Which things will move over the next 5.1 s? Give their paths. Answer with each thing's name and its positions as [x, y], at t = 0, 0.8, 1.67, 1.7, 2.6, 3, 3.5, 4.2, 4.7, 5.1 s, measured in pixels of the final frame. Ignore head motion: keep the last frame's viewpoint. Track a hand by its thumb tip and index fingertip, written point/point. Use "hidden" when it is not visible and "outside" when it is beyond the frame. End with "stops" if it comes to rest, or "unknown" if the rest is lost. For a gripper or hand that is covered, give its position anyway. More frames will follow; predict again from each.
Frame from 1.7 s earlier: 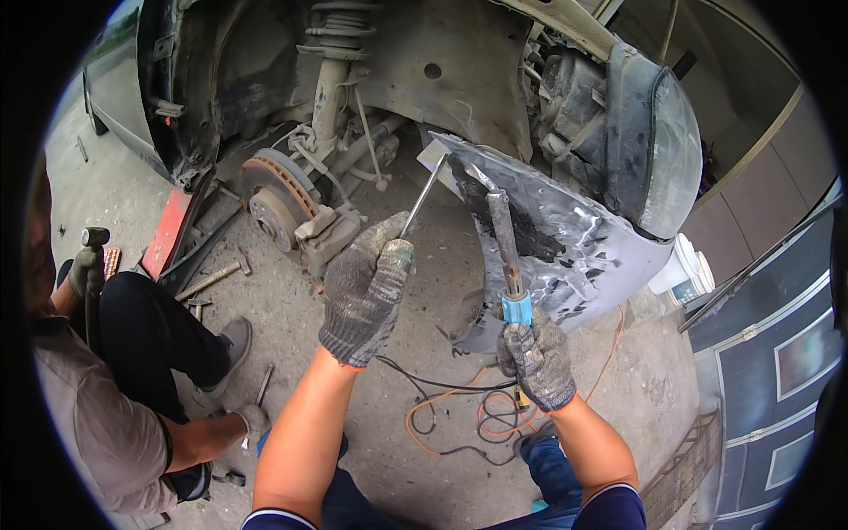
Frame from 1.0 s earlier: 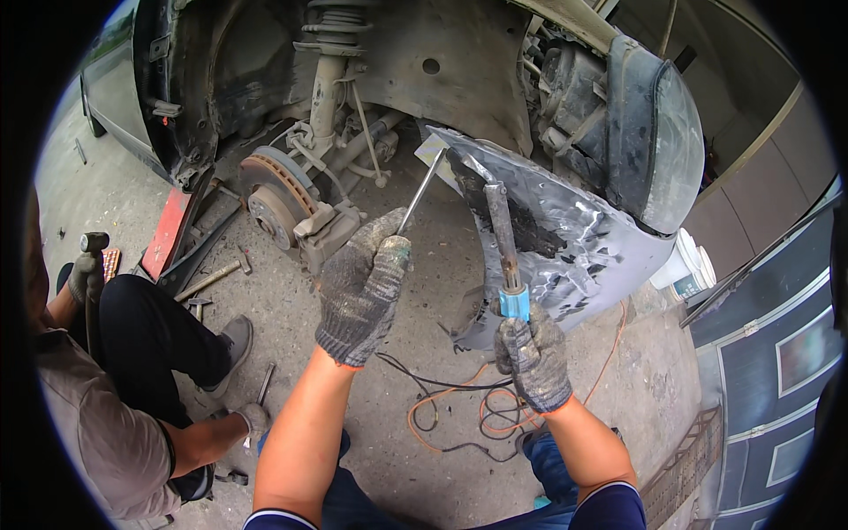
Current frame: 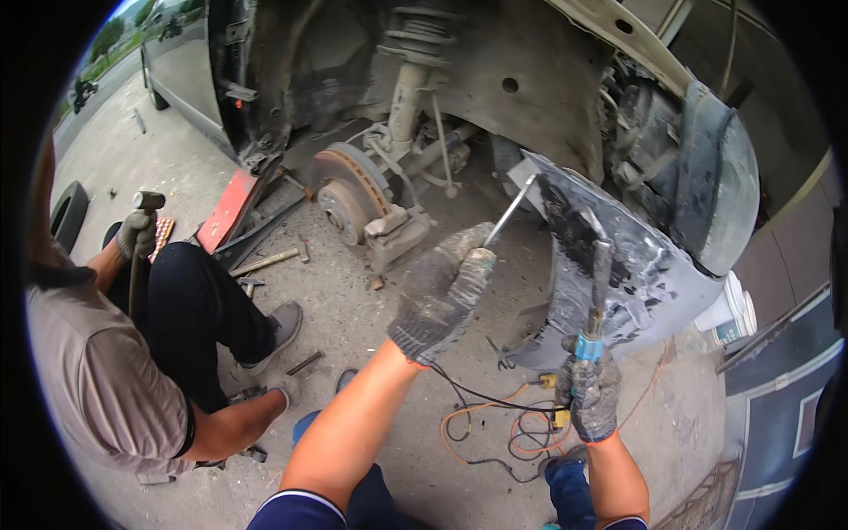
flathead screwdriver with yellow and black handle: [497, 231] [517, 234] [503, 229] stops
soldering iron with blue handle: [594, 325] [601, 336] [594, 326] [590, 327] [582, 322] [571, 312] [575, 318] [567, 318] stops
left hand: [484, 257]/[488, 235] [505, 253]/[504, 229] [491, 259]/[493, 238] [492, 260]/[494, 239] [490, 264]/[494, 240] [491, 262]/[490, 239] [492, 259]/[493, 236] [489, 264]/[491, 240] [486, 257]/[491, 234] [486, 257]/[492, 235]
right hand: [575, 359]/[569, 352] [587, 364]/[574, 352] [578, 361]/[566, 349] [576, 361]/[566, 349] [569, 357]/[559, 358] [560, 348]/[552, 351] [563, 355]/[551, 352] [556, 354]/[546, 351] stops

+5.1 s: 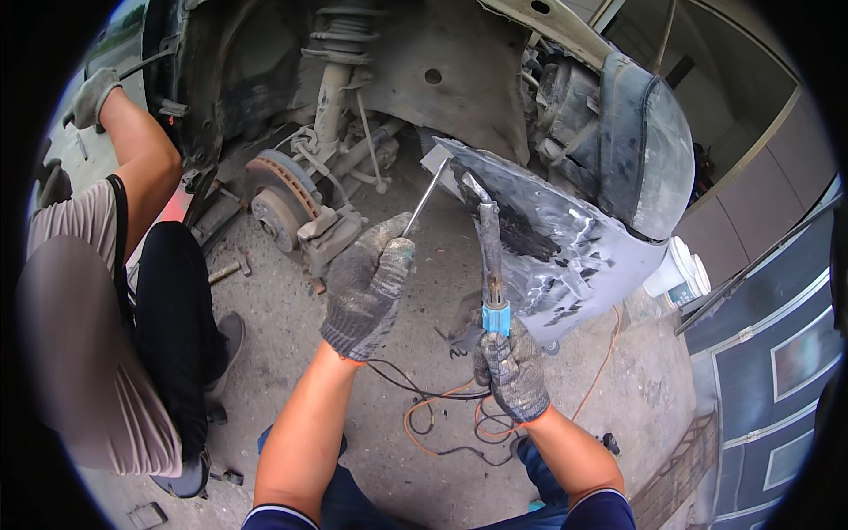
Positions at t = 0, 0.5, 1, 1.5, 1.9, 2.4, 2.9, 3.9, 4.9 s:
soldering iron with blue handle: [496, 294] [496, 290] [505, 295] [504, 296] [518, 319] [518, 338] [518, 338] [515, 347] [465, 411]
left hand: [402, 244]/[407, 221] [404, 248]/[406, 226] [405, 248]/[407, 226] [405, 248]/[406, 225] [398, 253]/[399, 230] [409, 259]/[404, 226] stops
right hand: [486, 333]/[481, 332] [488, 328]/[486, 329] [496, 331]/[491, 336] [494, 334]/[483, 332] [509, 352]/[490, 338] [506, 373]/[493, 355] [508, 373]/[490, 355] [506, 381]/[492, 362] [454, 438]/[452, 424]

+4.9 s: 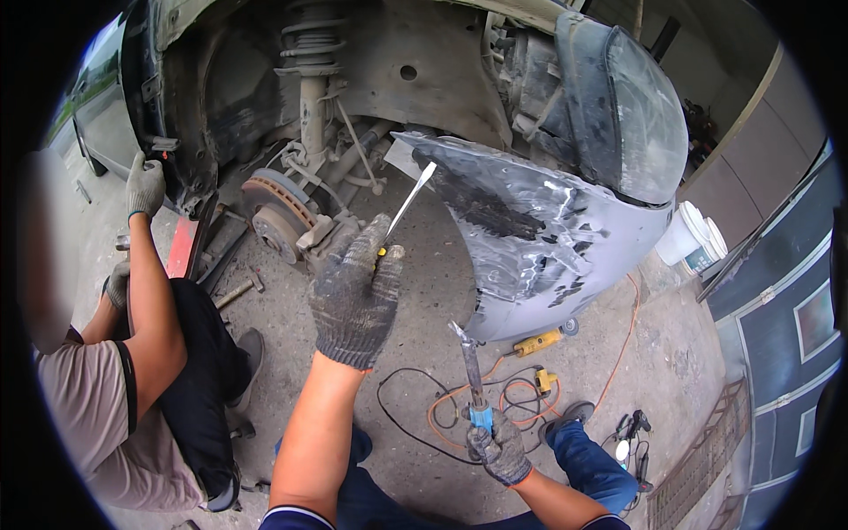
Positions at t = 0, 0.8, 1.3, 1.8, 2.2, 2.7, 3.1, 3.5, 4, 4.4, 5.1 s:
soldering iron with blue handle: [478, 401] [479, 402] [480, 401] [478, 403] [485, 401] [492, 396] [490, 396] [499, 391] [487, 400] [488, 403] [487, 410]
right hand: [469, 429]/[467, 415] [472, 428]/[468, 415] [470, 430]/[468, 417] [470, 429]/[466, 418] [476, 428]/[472, 416] [482, 428]/[476, 415] [482, 426]/[475, 410] [487, 423]/[485, 404] [477, 428]/[472, 416] [477, 431]/[473, 419] [476, 435]/[473, 426]

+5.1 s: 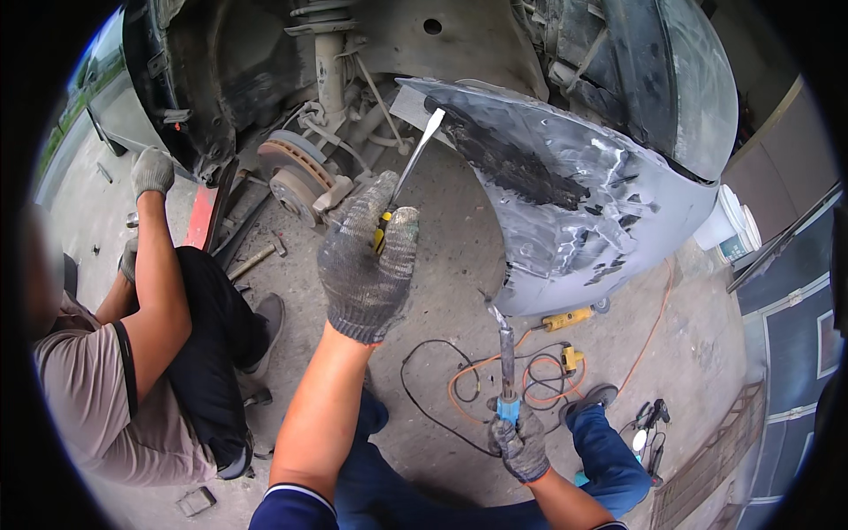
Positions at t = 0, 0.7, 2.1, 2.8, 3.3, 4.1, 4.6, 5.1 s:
flathead screwdriver with yellow and black handle: [399, 187] [402, 177] [362, 92] [411, 70] [401, 68] [405, 68] [402, 69] [397, 67]
soldering iron with blue handle: [509, 392] [507, 395] [594, 256] [593, 240] [587, 227] [590, 208] [598, 205] [604, 192]
left hand: [408, 217]/[387, 184] [408, 214]/[389, 186] [387, 104]/[403, 101] [435, 109]/[441, 84] [431, 105]/[434, 80] [433, 101]/[436, 79] [429, 98]/[434, 79] [430, 94]/[434, 76]
right hand: [495, 420]/[493, 408] [494, 420]/[491, 409] [584, 313]/[573, 292] [596, 295]/[589, 274] [591, 278]/[583, 263] [599, 258]/[593, 257] [609, 255]/[607, 254] [622, 241]/[620, 246]

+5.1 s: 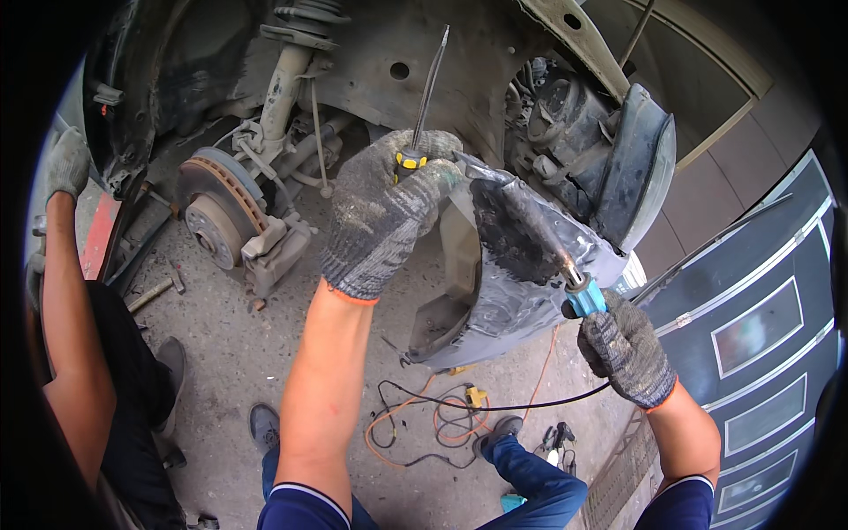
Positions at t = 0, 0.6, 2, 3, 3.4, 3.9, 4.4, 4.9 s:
left hand: [450, 167]/[451, 147] [449, 167]/[450, 145] [451, 174]/[453, 149] [447, 174]/[450, 149] [452, 174]/[451, 149] [451, 169]/[450, 153] [450, 178]/[452, 170] [449, 177]/[449, 172]

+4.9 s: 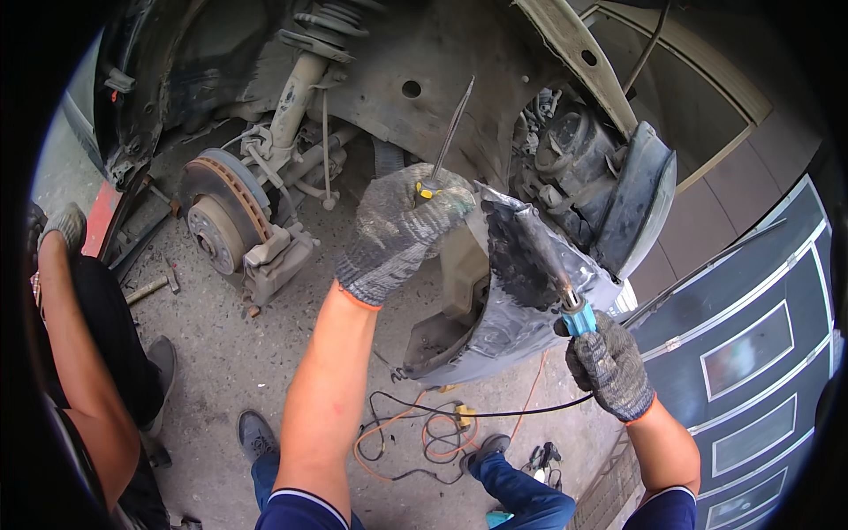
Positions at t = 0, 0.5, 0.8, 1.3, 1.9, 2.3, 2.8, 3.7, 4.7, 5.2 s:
flathead screwdriver with yellow and black handle: [439, 162] [431, 158] [389, 170] [372, 236] [376, 224] stops
left hand: [461, 203]/[461, 197] [449, 196]/[446, 193] [372, 194]/[389, 187] [351, 264]/[356, 214] [359, 256]/[363, 208] stops
right hand: [583, 332]/[562, 329] [582, 327]/[565, 324] [573, 327]/[567, 332] [572, 328]/[569, 325] [573, 327]/[569, 329] [575, 328]/[565, 326] [574, 330]/[563, 332] [584, 329]/[577, 329] [573, 332]/[566, 336] [565, 343]/[549, 335]

